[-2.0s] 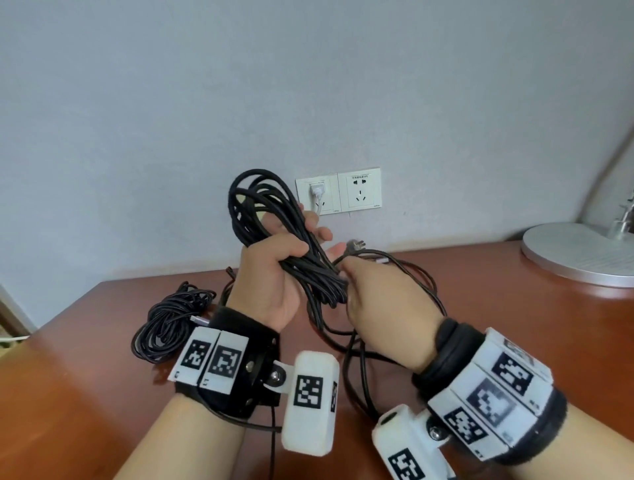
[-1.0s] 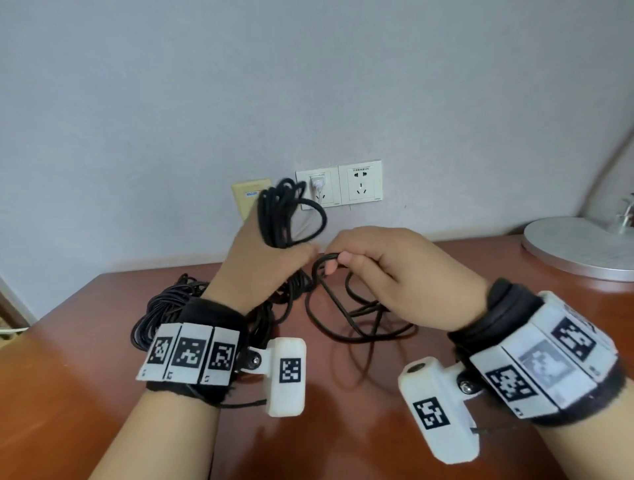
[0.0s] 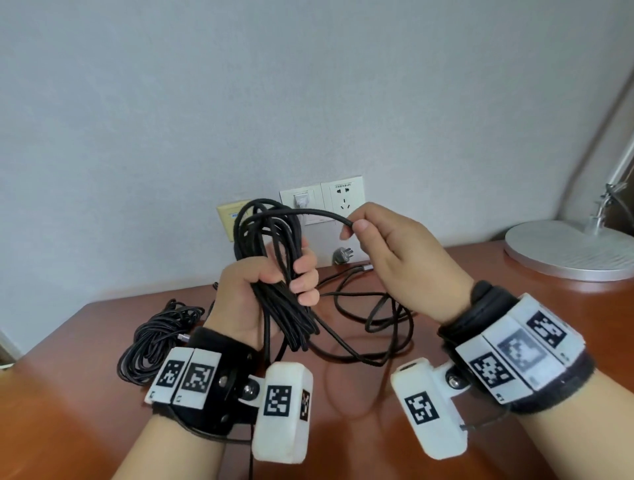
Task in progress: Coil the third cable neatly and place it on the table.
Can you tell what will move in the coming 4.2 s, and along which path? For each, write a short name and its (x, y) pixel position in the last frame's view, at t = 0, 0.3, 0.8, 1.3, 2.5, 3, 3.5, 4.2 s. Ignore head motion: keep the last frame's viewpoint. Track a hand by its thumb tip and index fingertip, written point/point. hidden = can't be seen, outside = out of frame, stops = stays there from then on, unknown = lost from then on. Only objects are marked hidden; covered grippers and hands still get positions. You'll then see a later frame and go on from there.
long black cable: (279, 265) (264, 259) (285, 260) (208, 246) (256, 248) (275, 253) (194, 233) (307, 269)
left hand: (287, 274)/(310, 242) (271, 266)/(295, 232) (305, 282)/(319, 241) (218, 244)/(208, 215) (270, 265)/(280, 219) (294, 276)/(302, 239) (231, 252)/(224, 227) (335, 284)/(353, 272)
right hand: (356, 222)/(343, 239) (331, 245)/(334, 270) (319, 261)/(331, 293) (355, 317)/(381, 321) (317, 267)/(313, 304) (318, 274)/(335, 309) (318, 350)/(331, 367) (301, 301)/(349, 290)

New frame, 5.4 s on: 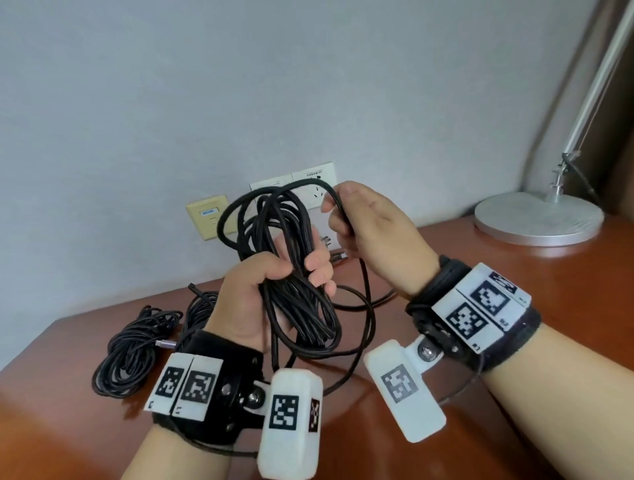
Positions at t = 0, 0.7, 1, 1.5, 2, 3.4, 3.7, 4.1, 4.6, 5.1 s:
long black cable: (295, 269) (279, 251) (237, 230) (267, 240) (270, 243) (335, 248) (330, 247) (319, 251) (332, 248) (316, 280)
left hand: (302, 266)/(324, 237) (285, 254)/(283, 240) (271, 247)/(257, 242) (308, 252)/(302, 247) (315, 245)/(306, 248) (301, 258)/(280, 256) (324, 274)/(318, 282) (298, 270)/(303, 272) (293, 260)/(240, 215) (317, 287)/(310, 277)
right hand: (340, 186)/(326, 214) (299, 238)/(324, 245) (273, 235)/(279, 257) (296, 301)/(300, 287) (302, 305)/(298, 301) (364, 280)/(370, 274) (360, 278)/(363, 273) (329, 304)/(344, 277) (368, 270)/(363, 269) (331, 275)/(320, 267)

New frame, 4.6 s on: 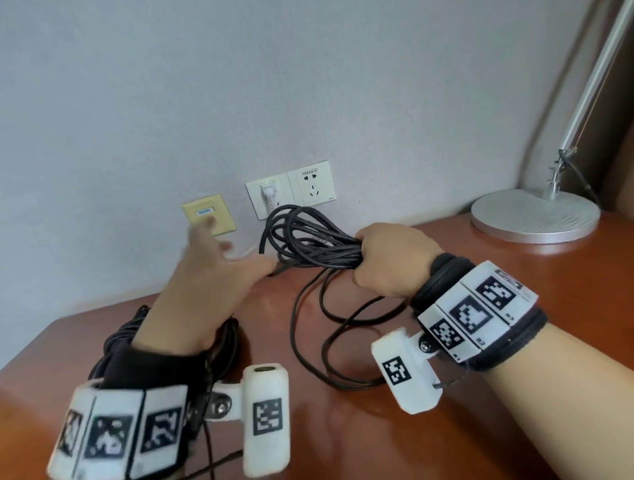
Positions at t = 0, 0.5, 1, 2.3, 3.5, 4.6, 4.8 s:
long black cable: (325, 247) (309, 280) (202, 232) (222, 237) (255, 248) (177, 224) (158, 235)
left hand: (284, 260)/(232, 215) (309, 286)/(302, 276) (243, 249)/(227, 259) (276, 236)/(264, 229) (260, 265)/(254, 250) (220, 207)/(207, 203) (199, 222)/(187, 222)
right hand: (361, 269)/(356, 268) (323, 275)/(313, 267) (329, 218)/(331, 230) (313, 249)/(314, 248) (286, 286)/(298, 294) (317, 255)/(294, 229) (321, 265)/(299, 268)

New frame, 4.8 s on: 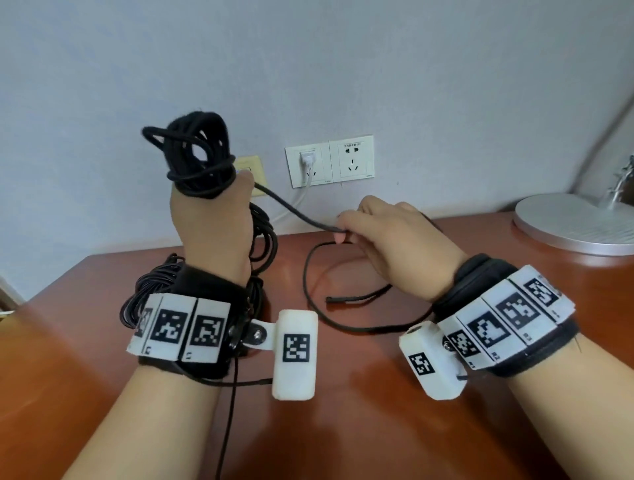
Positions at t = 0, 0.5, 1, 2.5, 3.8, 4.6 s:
long black cable: (206, 180) (293, 219) (369, 258) (375, 258) (359, 273) (290, 173)
left hand: (247, 174)/(236, 171) (300, 246)/(284, 226) (365, 272)/(367, 257) (385, 249)/(370, 189) (339, 274)/(348, 219) (298, 195)/(264, 154)
right hand: (359, 237)/(337, 237) (344, 214)/(334, 223) (369, 201)/(370, 214) (370, 210)/(361, 211) (343, 242)/(364, 238) (363, 202)/(343, 201)

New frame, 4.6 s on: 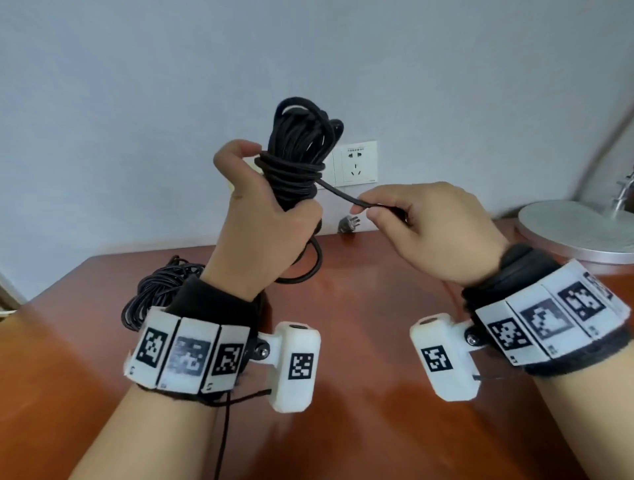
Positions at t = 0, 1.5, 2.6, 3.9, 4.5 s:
long black cable: (294, 178) (360, 276) (346, 270) (342, 188) (324, 254)
left hand: (302, 200)/(269, 159) (348, 287)/(338, 273) (338, 283)/(332, 264) (334, 211)/(311, 204) (316, 259)/(303, 240)
right hand: (366, 207)/(346, 206) (345, 246)/(356, 233) (344, 265)/(357, 253) (355, 239)/(341, 250) (332, 256)/(343, 254)

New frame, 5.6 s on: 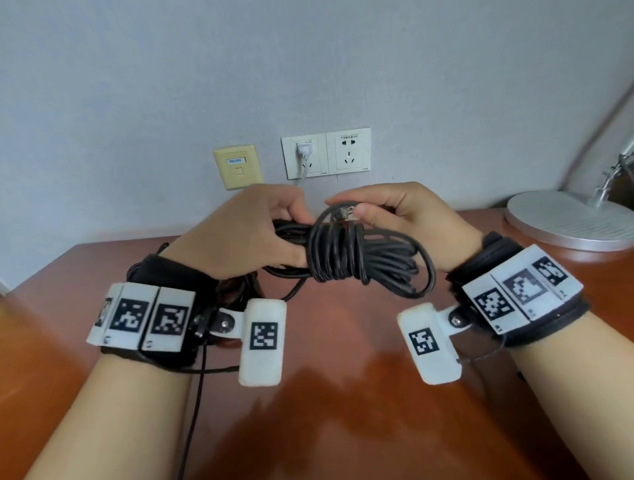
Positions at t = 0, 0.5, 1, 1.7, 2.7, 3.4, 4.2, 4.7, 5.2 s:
long black cable: (340, 251) (327, 173) (294, 191) (355, 271) (302, 173) (332, 170) (350, 176) (343, 176) (362, 191)
left hand: (322, 259)/(304, 236) (321, 184)/(294, 179) (286, 202)/(271, 186) (347, 273)/(340, 249) (304, 190)/(308, 187) (314, 195)/(320, 189) (333, 211)/(324, 169) (325, 213)/(312, 177) (340, 219)/(329, 192)
right hand: (352, 211)/(330, 199) (331, 229)/(321, 213) (331, 225)/(296, 218) (371, 221)/(355, 215) (330, 219)/(319, 204) (330, 227)/(335, 221) (351, 216)/(365, 223) (358, 204)/(366, 190) (336, 210)/(340, 213)

